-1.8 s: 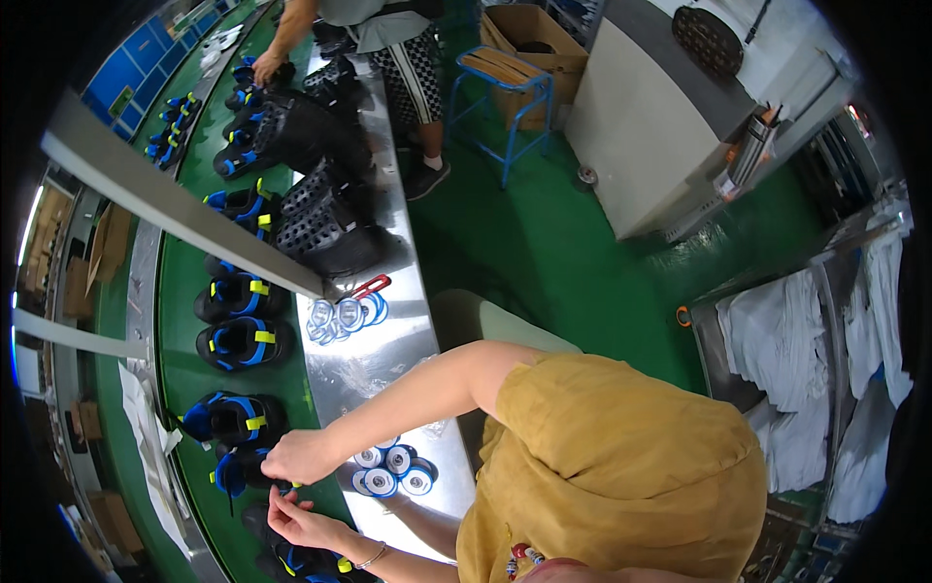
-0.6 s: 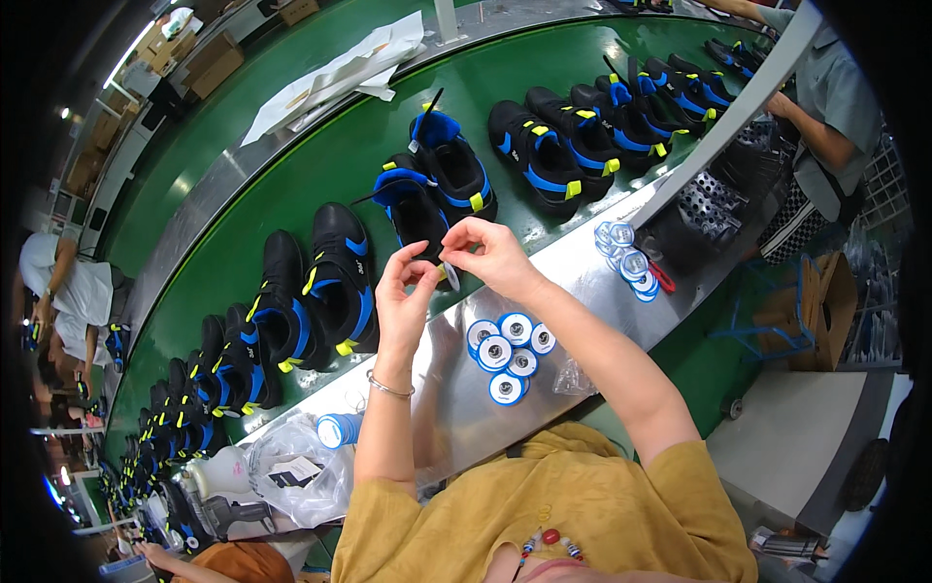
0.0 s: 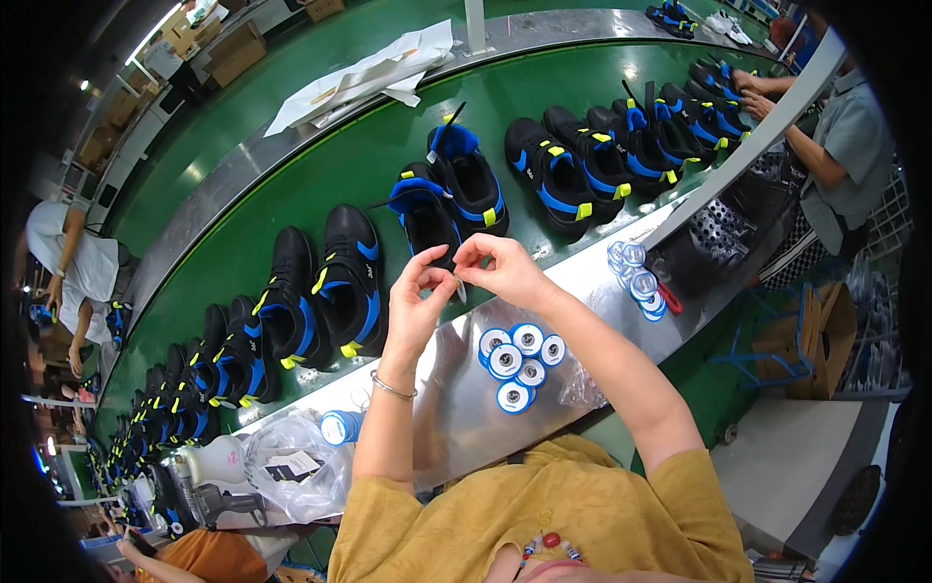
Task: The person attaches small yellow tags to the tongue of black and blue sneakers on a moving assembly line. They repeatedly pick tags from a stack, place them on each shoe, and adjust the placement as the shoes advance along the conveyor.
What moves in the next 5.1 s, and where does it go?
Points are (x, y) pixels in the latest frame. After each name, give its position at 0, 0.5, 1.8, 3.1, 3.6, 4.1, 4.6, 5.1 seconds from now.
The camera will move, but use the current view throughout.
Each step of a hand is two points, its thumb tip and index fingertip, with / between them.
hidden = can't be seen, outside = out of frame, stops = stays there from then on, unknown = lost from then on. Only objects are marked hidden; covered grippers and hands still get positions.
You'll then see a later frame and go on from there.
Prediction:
black and blue sneaker: (428, 222) (428, 222) (456, 241) (429, 256) (448, 238) (460, 303) stops
left hand: (455, 281)/(445, 248) (448, 272)/(425, 243) (444, 225)/(448, 204) (412, 248)/(408, 240) (417, 231)/(416, 225) (369, 244)/(363, 239) (257, 346)/(252, 313) (347, 383)/(346, 355)
right hand: (461, 272)/(460, 263) (465, 237)/(463, 226) (468, 195)/(471, 187) (719, 77)/(676, 34) (356, 288)/(351, 276) (350, 287)/(349, 270) (361, 287)/(361, 266) (412, 271)/(412, 245)

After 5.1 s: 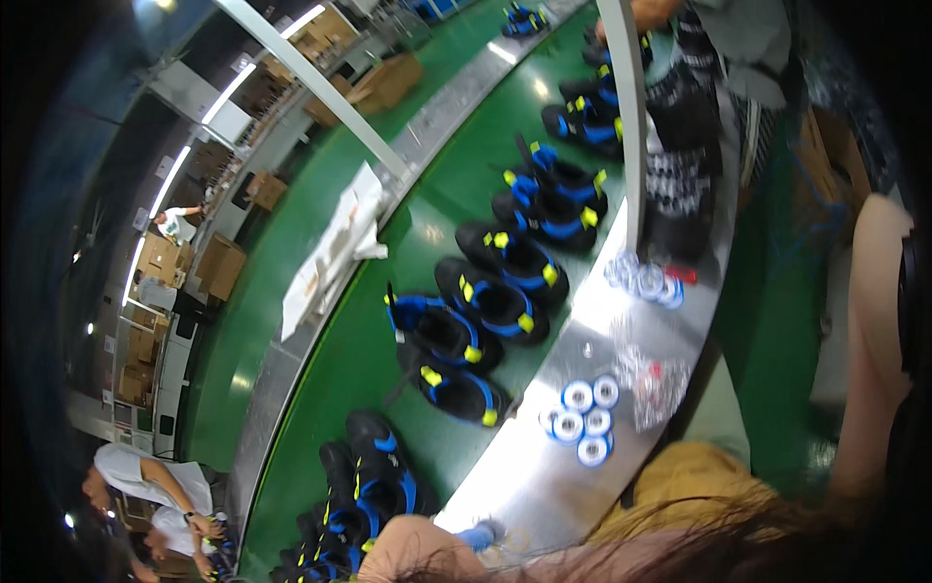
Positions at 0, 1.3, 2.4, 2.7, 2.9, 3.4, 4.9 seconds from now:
black and blue sneaker: (457, 388) (457, 388) (457, 388) (434, 441) (426, 434) (411, 439) (400, 446)
black and blue sneaker: (449, 334) (449, 334) (449, 334) (449, 334) (449, 334) (449, 334) (436, 411)
left hand: (448, 502)/(438, 481) outside (418, 445)/(407, 440) (455, 431)/(431, 424) (458, 433)/(425, 422) (466, 434)/(421, 431) (424, 416)/(400, 412)
right hand: (451, 388)/(440, 368) (770, 207)/(721, 143) (471, 379)/(447, 368) (422, 407)/(414, 401) (431, 401)/(427, 399) (454, 412)/(435, 416) (448, 381)/(438, 383)

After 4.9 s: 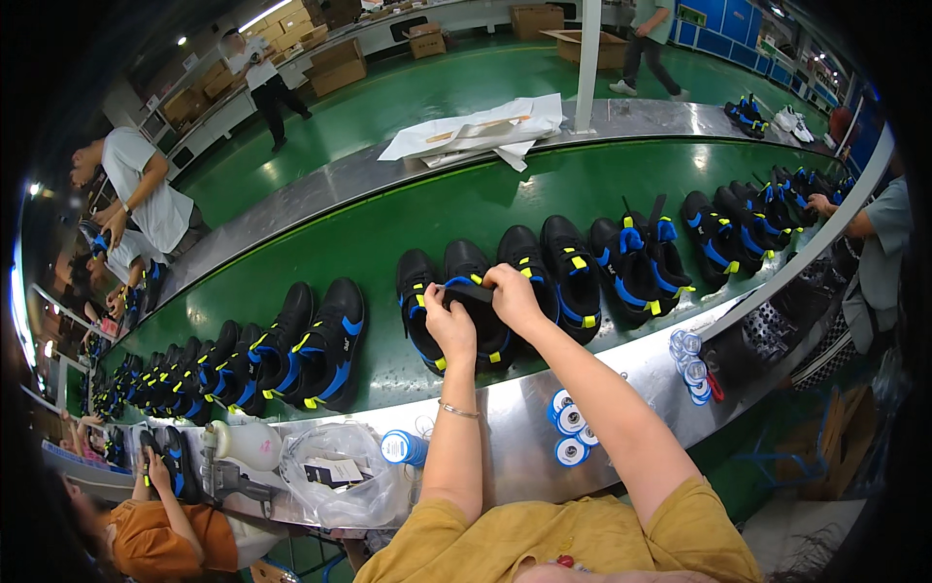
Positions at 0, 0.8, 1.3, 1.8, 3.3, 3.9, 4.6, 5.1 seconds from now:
black and blue sneaker: (475, 303) (472, 313) (469, 309) (474, 314) (460, 313) (462, 330) stops
black and blue sneaker: (527, 271) (527, 271) (527, 271) (527, 271) (527, 271) (545, 265) (649, 249) (639, 263)
black and blue sneaker: (572, 277) (572, 277) (572, 277) (572, 277) (572, 277) (595, 265) (682, 253) (670, 262)
black and blue sneaker: (623, 271) (623, 271) (623, 271) (623, 271) (623, 271) (658, 242) (702, 241) (702, 241)
black and blue sneaker: (664, 258) (664, 258) (664, 258) (664, 258) (664, 258) (693, 245) (733, 240) (733, 240)
left hand: (451, 301)/(433, 280) (445, 307)/(440, 302) (446, 304)/(438, 298) (454, 325)/(458, 313) (429, 325)/(422, 303) (596, 312)/(585, 295) (664, 284)/(664, 265) (667, 433)/(676, 412)
right hand: (498, 288)/(489, 282) (492, 308)/(468, 309) (486, 350)/(480, 339) (497, 291)/(502, 281) (532, 339)/(525, 329) (651, 286)/(647, 284) (696, 313)/(697, 305) (676, 351)/(678, 355)

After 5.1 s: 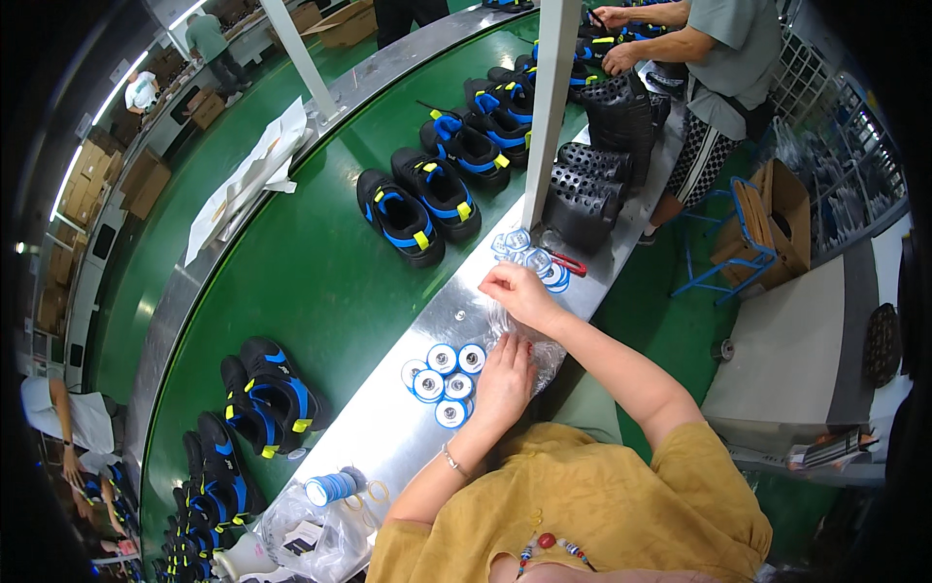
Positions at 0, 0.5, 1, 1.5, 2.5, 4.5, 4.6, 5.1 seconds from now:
round blue and white tag: hidden hidden (466, 346) (472, 394) (526, 481) (474, 344) (472, 339) (454, 327)
left hand: (528, 363)/(522, 340) (471, 354)/(463, 333) (468, 353)/(462, 348) (475, 401)/(466, 399) (528, 486)/(539, 483) (476, 346)/(481, 342) (473, 344)/(477, 341) (459, 331)/(458, 322)
right hand: (485, 284)/(491, 285) (534, 269)/(531, 272) (561, 357)/(562, 355) (605, 481)/(595, 467) (607, 500)/(606, 492) (524, 335)/(518, 327) (512, 334)/(506, 324) (459, 312)/(454, 302)

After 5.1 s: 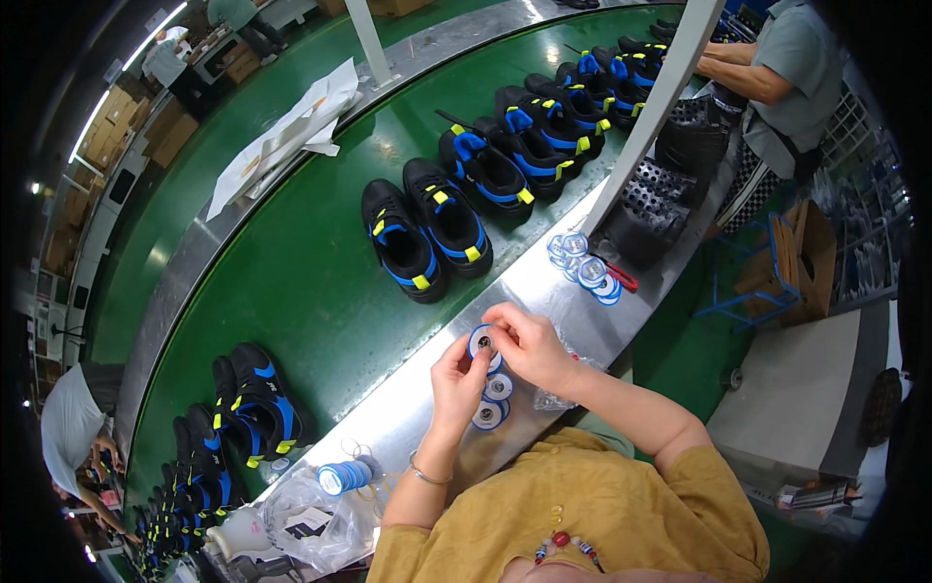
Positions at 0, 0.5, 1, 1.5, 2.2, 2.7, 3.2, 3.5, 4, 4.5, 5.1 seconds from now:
round blue and white tag: (485, 344) (471, 352) (450, 339) (427, 330) (394, 318) (389, 323) (383, 332) (381, 336) (383, 348) (384, 360) (384, 360)
left hand: (489, 347)/(489, 337) (455, 341)/(466, 345) (415, 314)/(419, 313) (400, 297)/(405, 297) (397, 295)/(399, 297) (378, 305)/(382, 300) (384, 317)/(374, 295) (381, 321)/(365, 297) (381, 326)/(365, 303) (350, 341)/(348, 333) (532, 358)/(535, 347)
right hand: (493, 329)/(489, 318) (474, 342)/(466, 329) (447, 321)/(453, 322) (425, 300)/(429, 299) (410, 280)/(408, 281) (390, 296)/(394, 294) (382, 314)/(388, 311) (381, 324)/(388, 319) (378, 335)/(385, 329) (555, 266)/(556, 267) (521, 316)/(517, 308)

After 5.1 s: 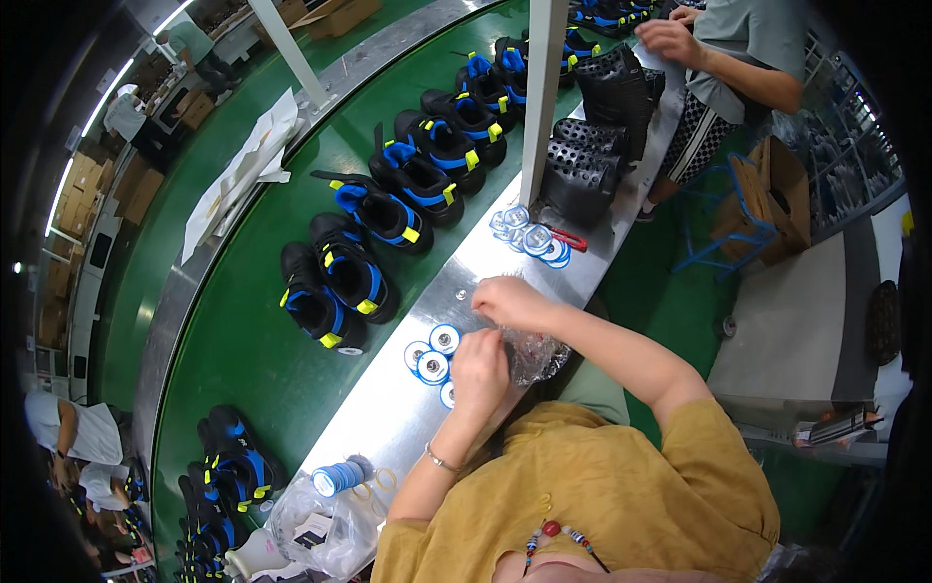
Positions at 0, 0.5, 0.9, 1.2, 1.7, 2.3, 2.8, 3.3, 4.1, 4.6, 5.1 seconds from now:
round blue and white tag: (433, 366) (433, 366) (436, 359) (434, 352) (434, 347) (441, 345) (440, 345) (433, 343) hidden hidden (376, 284)
left hand: (499, 344)/(498, 332) (532, 338)/(533, 319) (441, 357)/(424, 348) (437, 351)/(429, 345) (439, 343)/(433, 343) (442, 344)/(441, 340) (426, 326)/(435, 336) (421, 323)/(429, 332) (385, 281)/(381, 279) (378, 293)/(379, 294) (374, 283)/(373, 287)
right hand: (483, 309)/(478, 302) (494, 226)/(486, 211) (484, 283)/(480, 281) (470, 310)/(469, 309) (444, 336)/(452, 333) (440, 339)/(438, 327) (439, 339)/(440, 329) (435, 329)/(428, 325) (417, 264)/(417, 262) (398, 277)/(392, 271) (375, 267)/(374, 266)

